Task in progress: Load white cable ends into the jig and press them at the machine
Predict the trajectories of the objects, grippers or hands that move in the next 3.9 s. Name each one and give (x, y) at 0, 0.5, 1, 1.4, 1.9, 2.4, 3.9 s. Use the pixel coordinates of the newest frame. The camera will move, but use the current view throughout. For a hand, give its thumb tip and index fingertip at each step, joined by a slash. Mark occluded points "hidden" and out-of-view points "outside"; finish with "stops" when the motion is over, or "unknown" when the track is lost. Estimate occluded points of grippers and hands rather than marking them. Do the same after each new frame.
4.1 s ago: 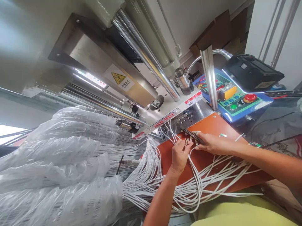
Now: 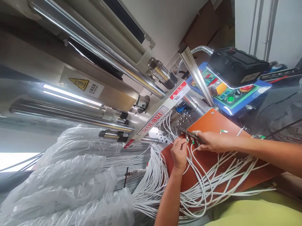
left hand: (186, 143)/(188, 142) (185, 142)/(188, 141) (186, 140)/(188, 140) (176, 137)/(174, 134) (182, 140)/(186, 138) (182, 138)/(186, 137) (189, 139)/(189, 128)
right hand: (199, 148)/(196, 140) (199, 148)/(193, 138) (199, 148)/(195, 139) (198, 148)/(194, 139) (199, 148)/(193, 138) (198, 148)/(191, 136) (209, 145)/(207, 140)

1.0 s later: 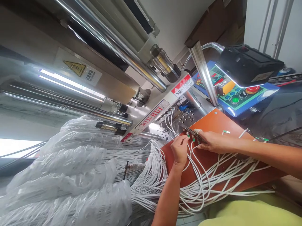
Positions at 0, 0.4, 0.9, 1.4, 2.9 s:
left hand: (187, 138)/(189, 138) (177, 134)/(175, 131) (183, 137)/(187, 135) (183, 136)/(187, 134) (190, 137)/(191, 126)
right hand: (200, 146)/(196, 138) (199, 146)/(195, 137) (199, 146)/(194, 136) (199, 146)/(192, 134) (210, 144)/(208, 139)

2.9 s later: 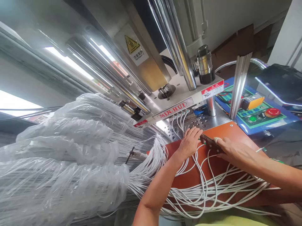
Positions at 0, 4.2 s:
slotted metal jig bar: (209, 142) (221, 146)
bunch of white cables with connector ends: (202, 171) (210, 167)
bunch of white cables with connector ends: (178, 127) (148, 149)
left hand: (199, 141)/(203, 131) (137, 131)/(135, 136)
right hand: (219, 153)/(218, 148) (228, 125)/(234, 127)

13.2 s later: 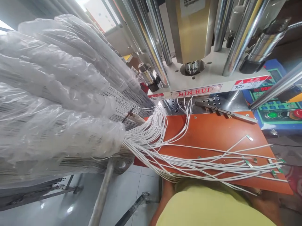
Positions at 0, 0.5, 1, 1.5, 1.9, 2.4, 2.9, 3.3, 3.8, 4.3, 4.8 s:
slotted metal jig bar: (226, 113) (226, 113) (226, 113) (226, 113) (226, 113) (226, 113) (226, 113) (219, 109) (216, 115) (220, 122) (222, 125)
bunch of white cables with connector ends: (217, 156) (217, 156) (213, 144) (200, 136) (197, 158) (202, 145) (206, 151) (195, 151) (192, 155) (191, 158) (190, 157)

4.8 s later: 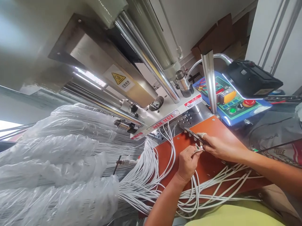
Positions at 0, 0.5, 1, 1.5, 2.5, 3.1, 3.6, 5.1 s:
bunch of white cables with connector ends: (195, 179) (196, 179) (194, 172) (194, 172) (195, 173) (193, 171) (191, 167) (193, 171)
left hand: (201, 151)/(203, 151) (200, 150)/(201, 151) (189, 142)/(195, 143) (193, 146)/(194, 144) (194, 146)/(196, 144) (189, 141)/(191, 138) (182, 136)/(183, 137) (188, 142)/(190, 141)

